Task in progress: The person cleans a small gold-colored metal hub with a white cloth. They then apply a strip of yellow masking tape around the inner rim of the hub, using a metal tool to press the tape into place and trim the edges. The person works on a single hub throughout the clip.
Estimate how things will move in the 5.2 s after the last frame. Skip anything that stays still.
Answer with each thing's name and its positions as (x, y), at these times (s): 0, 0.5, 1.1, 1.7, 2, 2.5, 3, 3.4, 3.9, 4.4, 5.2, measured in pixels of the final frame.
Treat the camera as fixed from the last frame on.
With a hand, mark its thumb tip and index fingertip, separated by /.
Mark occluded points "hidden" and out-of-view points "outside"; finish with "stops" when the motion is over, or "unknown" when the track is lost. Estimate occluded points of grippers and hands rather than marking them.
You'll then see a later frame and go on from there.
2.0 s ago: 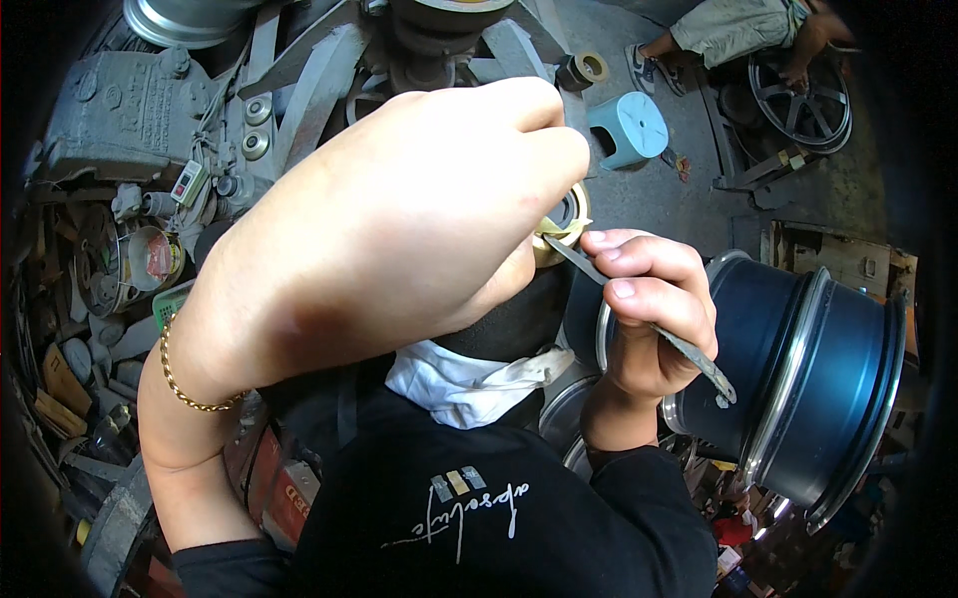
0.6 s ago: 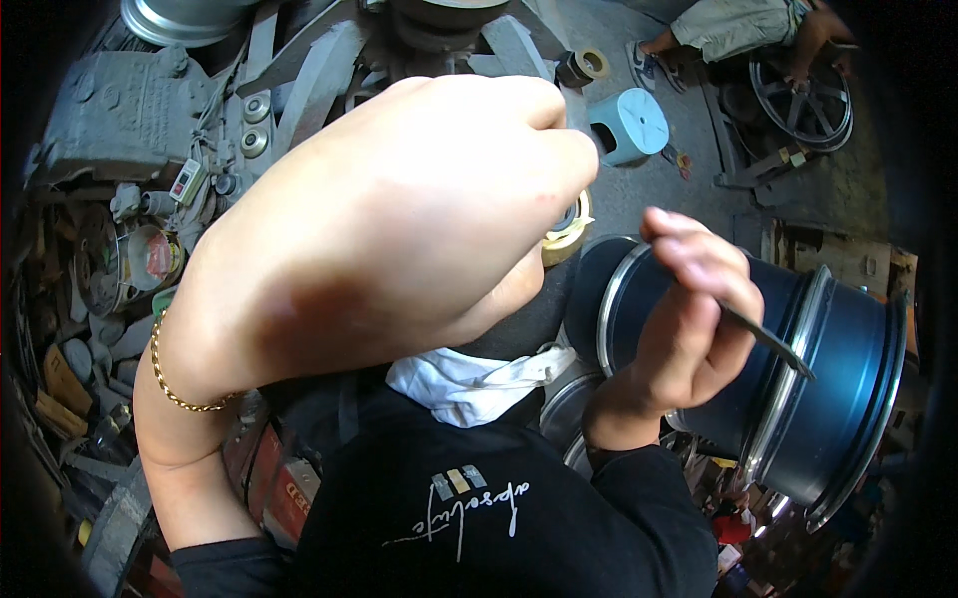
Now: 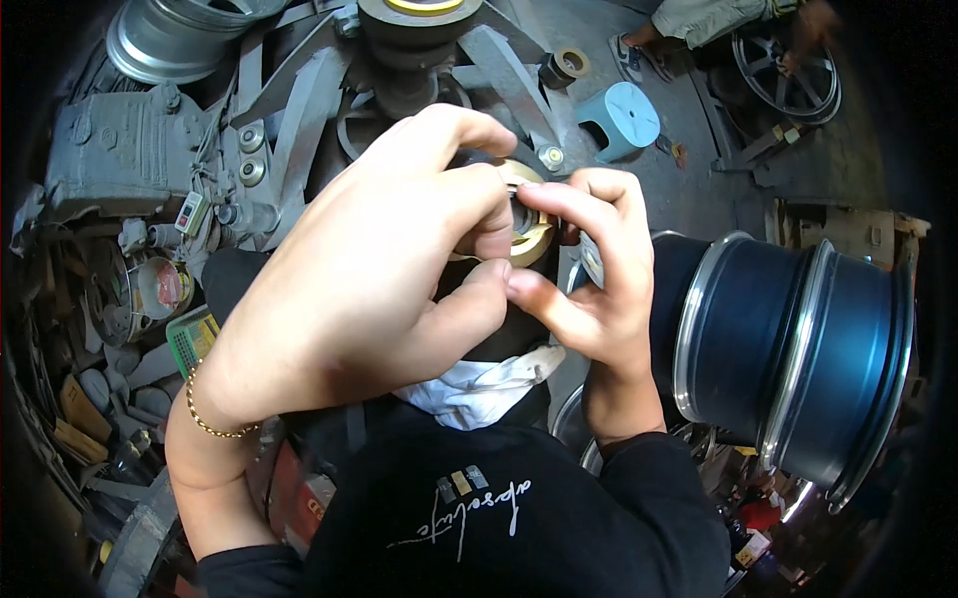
flat metal blade tool: (588, 257) (602, 271) (621, 290) (622, 280) (621, 284) (622, 286) (620, 291) (627, 291) (628, 293) (622, 292) (605, 290)
strip of yellow masking tape: (524, 244) (501, 240) (500, 247) (502, 245) (502, 246) (505, 246) (506, 245) (506, 247) (507, 248) (501, 242) (500, 236)
left hand: (472, 269)/(467, 246) (463, 274)/(456, 254) (441, 255)/(436, 238) (443, 238)/(456, 211) (445, 238)/(458, 216) (448, 236)/(469, 211) (454, 232)/(475, 208) (449, 236)/(475, 208) (451, 237)/(470, 214) (482, 249)/(467, 214) (470, 240)/(468, 209)
right hand: (499, 287)/(527, 193) (524, 257)/(524, 201) (534, 249)/(535, 229) (527, 241)/(528, 216) (526, 248)/(529, 218) (531, 244)/(530, 216) (533, 248)/(532, 218) (552, 245)/(527, 214) (551, 248)/(528, 216) (548, 251)/(528, 219) (531, 248)/(518, 217)

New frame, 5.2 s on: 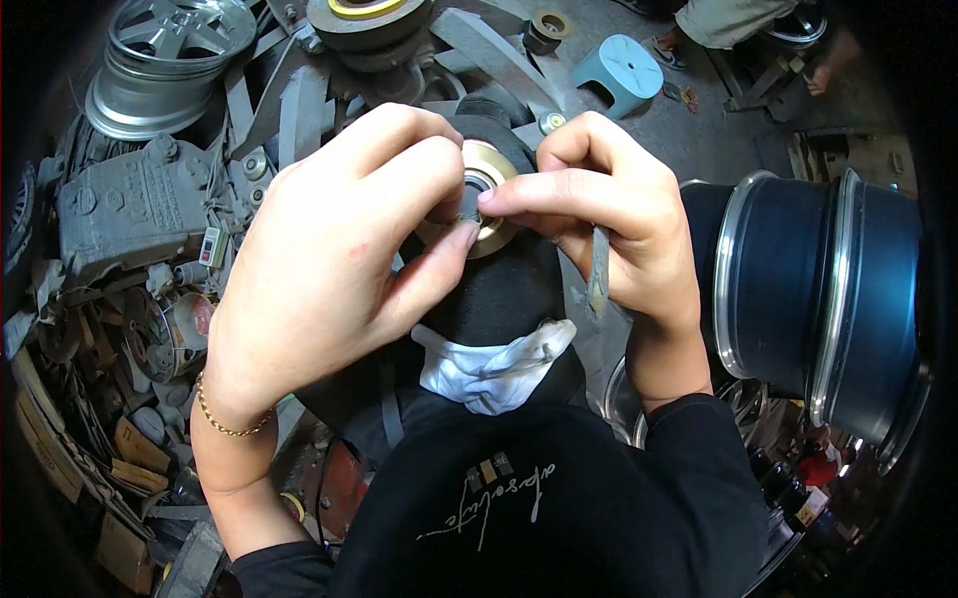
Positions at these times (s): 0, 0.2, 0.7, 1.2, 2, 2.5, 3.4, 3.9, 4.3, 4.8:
flat metal blade tool: (600, 257) (600, 257) (627, 229) (694, 247) (617, 254) (614, 254) (618, 254) (679, 251) (609, 262) (615, 253)
strip of yellow masking tape: (474, 220) (475, 219) (481, 212) (471, 217) (469, 220) (467, 222) (469, 221) (473, 223) (465, 239) (467, 234)
left hand: (444, 229)/(431, 201) (446, 227)/(429, 202) (446, 221)/(442, 178) (433, 228)/(447, 175) (410, 229)/(417, 201) (412, 238)/(414, 211) (412, 238)/(410, 212) (424, 253)/(415, 233) (424, 269)/(410, 249) (420, 264)/(406, 245)
right hand: (517, 225)/(490, 196) (519, 224)/(489, 193) (525, 212)/(513, 132) (707, 311)/(579, 185) (559, 268)/(543, 231) (556, 268)/(539, 233) (554, 264)/(540, 231) (566, 238)/(567, 213) (516, 220)/(532, 206) (520, 222)/(513, 180)

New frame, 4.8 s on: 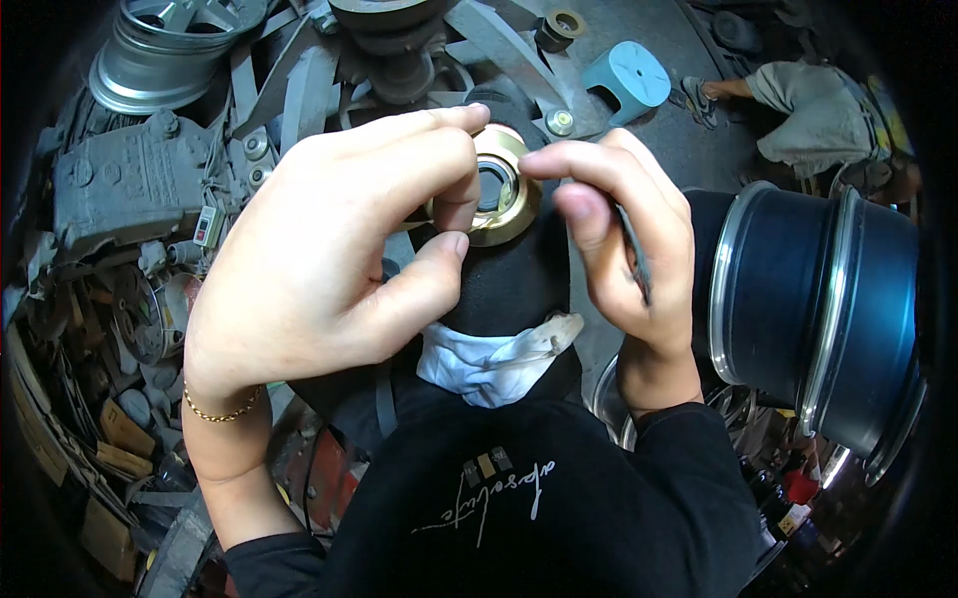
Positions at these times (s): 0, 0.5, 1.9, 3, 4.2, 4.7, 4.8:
small gold metal hub: (493, 184) (489, 185) (493, 186) (498, 199) (502, 203) (497, 185) (497, 185)
left hand: (436, 245)/(424, 224) (431, 236)/(424, 219) (427, 219)/(437, 190) (440, 216)/(453, 190) (450, 221)/(477, 181) (441, 203)/(460, 163) (436, 200)/(449, 160)
right hand: (540, 209)/(536, 166) (532, 206)/(526, 187) (548, 204)/(527, 185) (547, 210)/(529, 188) (603, 220)/(533, 185) (598, 213)/(533, 185) (599, 212)/(532, 184)

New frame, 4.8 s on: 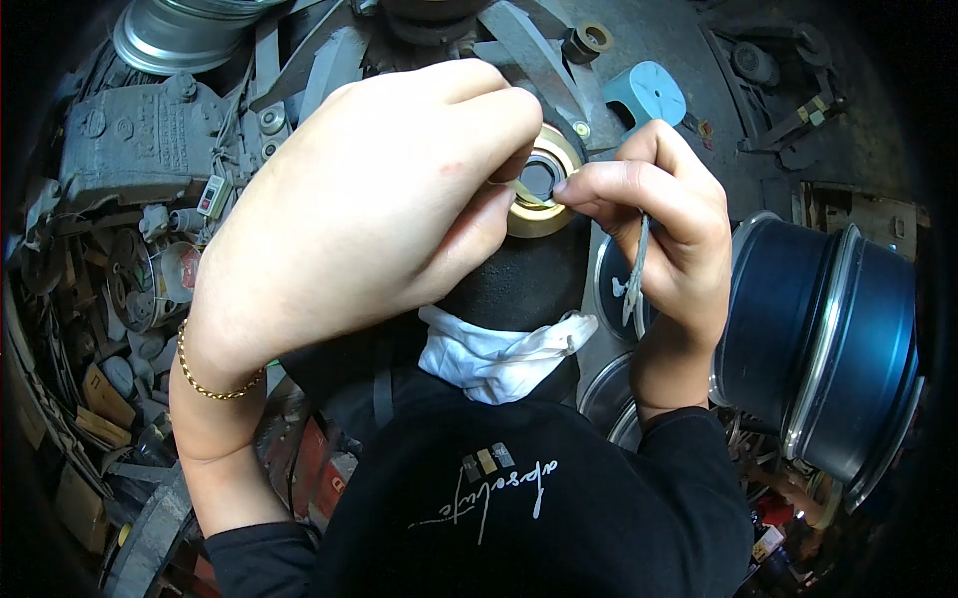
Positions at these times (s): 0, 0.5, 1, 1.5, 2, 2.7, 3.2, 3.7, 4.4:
flat metal blade tool: (639, 257) (637, 258) (640, 255) (642, 268) (639, 268) (734, 267) (678, 285) (694, 299) (680, 294)
strip of yellow masking tape: (527, 196) (516, 185) (535, 209) (536, 209) (539, 208) (556, 190) (541, 203) (544, 210) (537, 216)
left hand: (477, 187)/(498, 150) (482, 179)/(499, 142) (474, 207)/(498, 184) (479, 196)/(501, 173) (480, 191)/(497, 171) (486, 193)/(493, 170) (492, 196)/(491, 181) (486, 197)/(488, 180) (486, 192)/(499, 182)
right hand: (622, 219)/(568, 184) (599, 202)/(567, 183) (588, 203)/(568, 181) (606, 219)/(568, 193) (595, 215)/(573, 188) (596, 219)/(624, 130) (574, 219)/(573, 192) (580, 234)/(581, 213) (572, 236)/(573, 209)

